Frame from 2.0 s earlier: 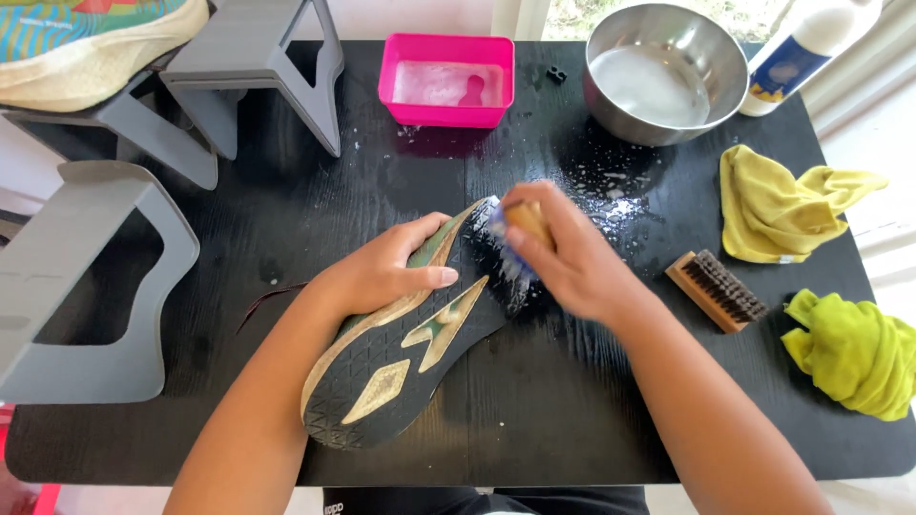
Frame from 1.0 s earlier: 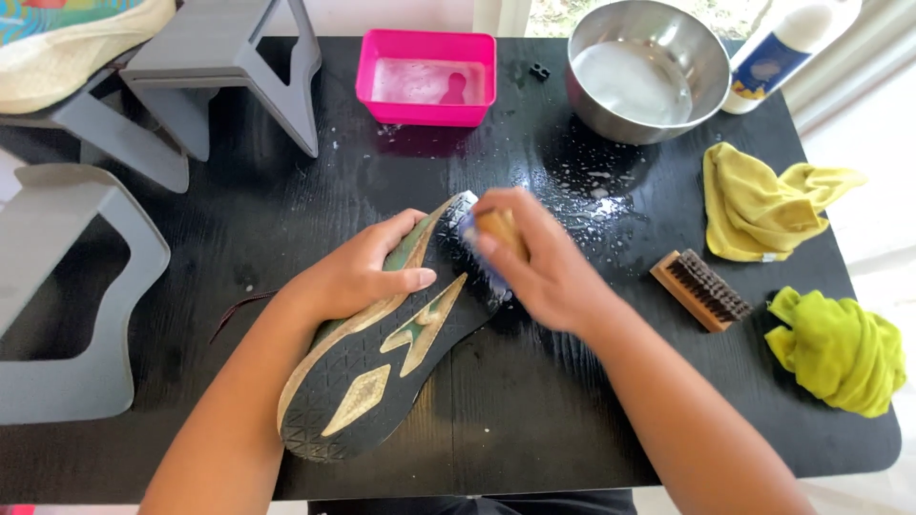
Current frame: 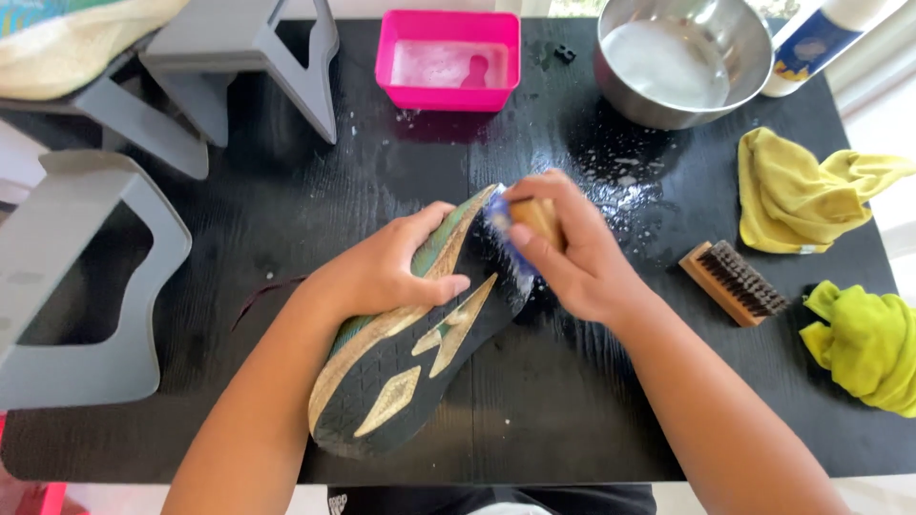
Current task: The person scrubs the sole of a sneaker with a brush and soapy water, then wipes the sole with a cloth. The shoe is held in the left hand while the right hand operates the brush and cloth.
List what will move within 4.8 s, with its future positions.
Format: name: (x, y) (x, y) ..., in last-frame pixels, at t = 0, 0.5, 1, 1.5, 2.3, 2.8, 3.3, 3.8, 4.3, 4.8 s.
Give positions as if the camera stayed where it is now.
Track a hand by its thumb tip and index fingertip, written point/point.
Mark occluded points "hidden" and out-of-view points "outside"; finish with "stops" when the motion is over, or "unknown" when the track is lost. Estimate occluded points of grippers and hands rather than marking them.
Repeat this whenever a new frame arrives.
wooden brush with blue bristles: (525, 230) (539, 207) (532, 231) (541, 205) (523, 232) (541, 202) (538, 222) (536, 209) (528, 230) (544, 207)
right hand: (523, 222)/(507, 194) (526, 200)/(519, 175) (526, 208)/(516, 175) (522, 198)/(519, 168) (517, 225)/(497, 197) (524, 195)/(518, 164) (534, 220)/(517, 189) (521, 208)/(516, 180) (518, 226)/(504, 195) (527, 202)/(523, 170)

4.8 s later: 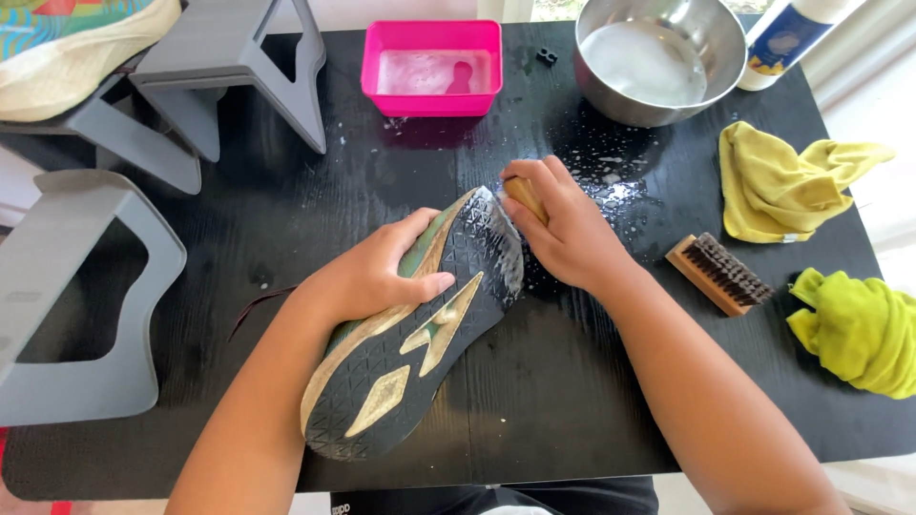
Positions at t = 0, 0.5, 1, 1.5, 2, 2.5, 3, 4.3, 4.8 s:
wooden brush with blue bristles: (525, 206) (507, 231) (513, 200) (505, 226) (520, 204) (538, 221) (529, 207) (503, 226) (524, 211)
left hand: (451, 285)/(459, 236) (453, 286)/(458, 238) (451, 285)/(454, 234) (450, 288)/(454, 235) (453, 285)/(455, 235) (443, 303)/(465, 234) (449, 292)/(462, 234) stops
right hand: (508, 202)/(503, 171) (498, 227)/(479, 201) (500, 195)/(493, 169) (495, 220)/(480, 195) (504, 204)/(496, 173) (529, 213)/(513, 179) (514, 205)/(502, 177) (492, 220)/(479, 196) (505, 208)/(494, 184)

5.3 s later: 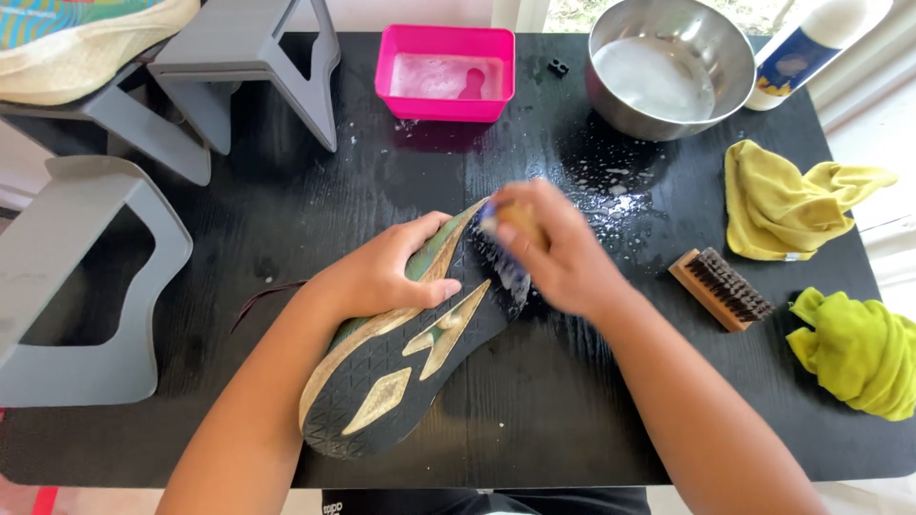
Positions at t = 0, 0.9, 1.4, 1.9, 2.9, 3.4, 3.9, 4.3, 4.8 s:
wooden brush with blue bristles: (514, 237) (516, 241) (525, 237) (537, 219) (529, 228) (533, 211) (518, 233) (527, 224) (516, 246)
right hand: (498, 233)/(487, 205) (509, 232)/(490, 209) (518, 211)/(504, 183) (519, 213)/(516, 185) (518, 218)/(507, 191) (516, 207)/(515, 180) (516, 214)/(505, 189) (515, 217)/(511, 188) (509, 215)/(500, 188)

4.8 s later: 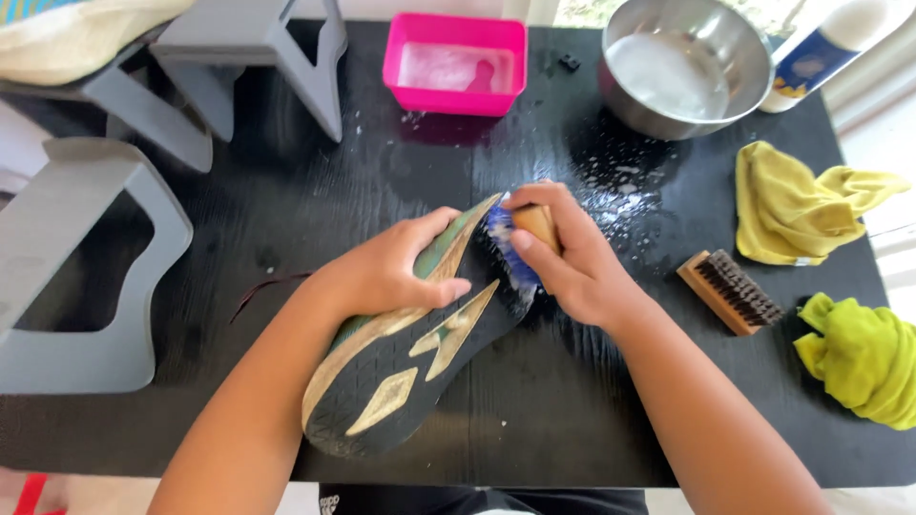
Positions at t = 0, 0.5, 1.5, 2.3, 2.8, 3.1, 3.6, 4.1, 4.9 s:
wooden brush with blue bristles: (525, 242) (543, 215) (544, 222) (528, 236) (565, 206) (556, 207) (530, 237) (544, 222) (514, 250)
left hand: (465, 291)/(473, 235) (462, 293)/(469, 240) (461, 287)/(468, 238) (468, 302)/(475, 243) (471, 317)/(482, 251) (467, 309)/(481, 246) stops
right hand: (519, 210)/(511, 182) (532, 212)/(519, 189) (539, 217)/(528, 191) (525, 225)/(509, 197) (558, 198)/(552, 167) (543, 203)/(538, 176) (516, 233)/(507, 204) (532, 212)/(523, 194) (501, 243)/(487, 220)

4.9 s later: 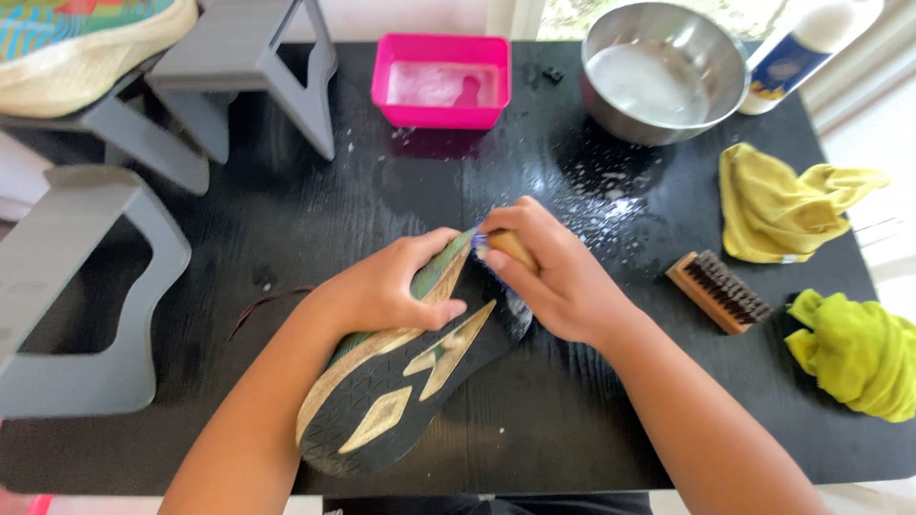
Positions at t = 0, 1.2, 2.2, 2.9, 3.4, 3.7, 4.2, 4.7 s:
green sneaker with black sole: (411, 351) (398, 329) (416, 355) (413, 352) stops
wooden brush with blue bristles: (505, 256) (524, 239) (569, 236) (514, 252) (507, 258) (525, 246) (525, 242) (543, 222)
left hand: (464, 310)/(475, 250) (445, 278)/(462, 240) (459, 333)/(494, 259) (462, 305)/(480, 254) stops
right hand: (492, 249)/(478, 228) (510, 240)/(503, 216) (560, 221)/(542, 197) (511, 246)/(490, 231) (513, 247)/(489, 235) (524, 234)/(501, 222) (513, 237)/(501, 216) (531, 213)/(519, 196)

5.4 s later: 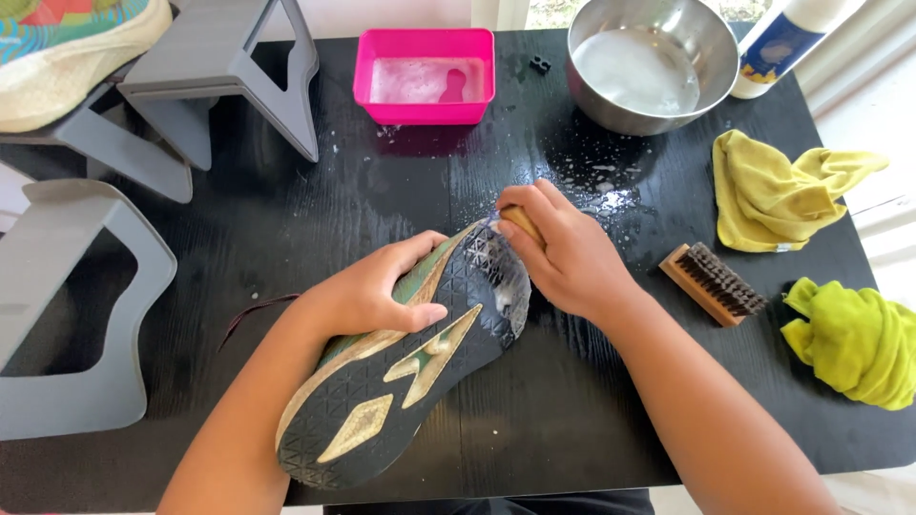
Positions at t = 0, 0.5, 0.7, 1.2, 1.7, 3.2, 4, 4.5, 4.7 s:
wooden brush with blue bristles: (520, 232) (511, 252) (530, 227) (504, 256) (520, 230) (495, 275) (559, 246) (559, 229) (543, 255)
left hand: (446, 314)/(461, 262) (449, 318)/(461, 265) (450, 319)/(462, 266) (450, 318)/(462, 264) (455, 321)/(467, 266) (440, 298)/(457, 258) (444, 351)/(489, 276) (442, 350)/(486, 259) (450, 315)/(468, 263)
right hand: (508, 224)/(496, 203) (508, 242)/(483, 227) (515, 219)/(505, 200) (502, 241)/(480, 226) (502, 225)/(494, 201) (483, 263)/(464, 244) (547, 225)/(523, 213) (539, 216)/(525, 197) (523, 249)/(517, 237)

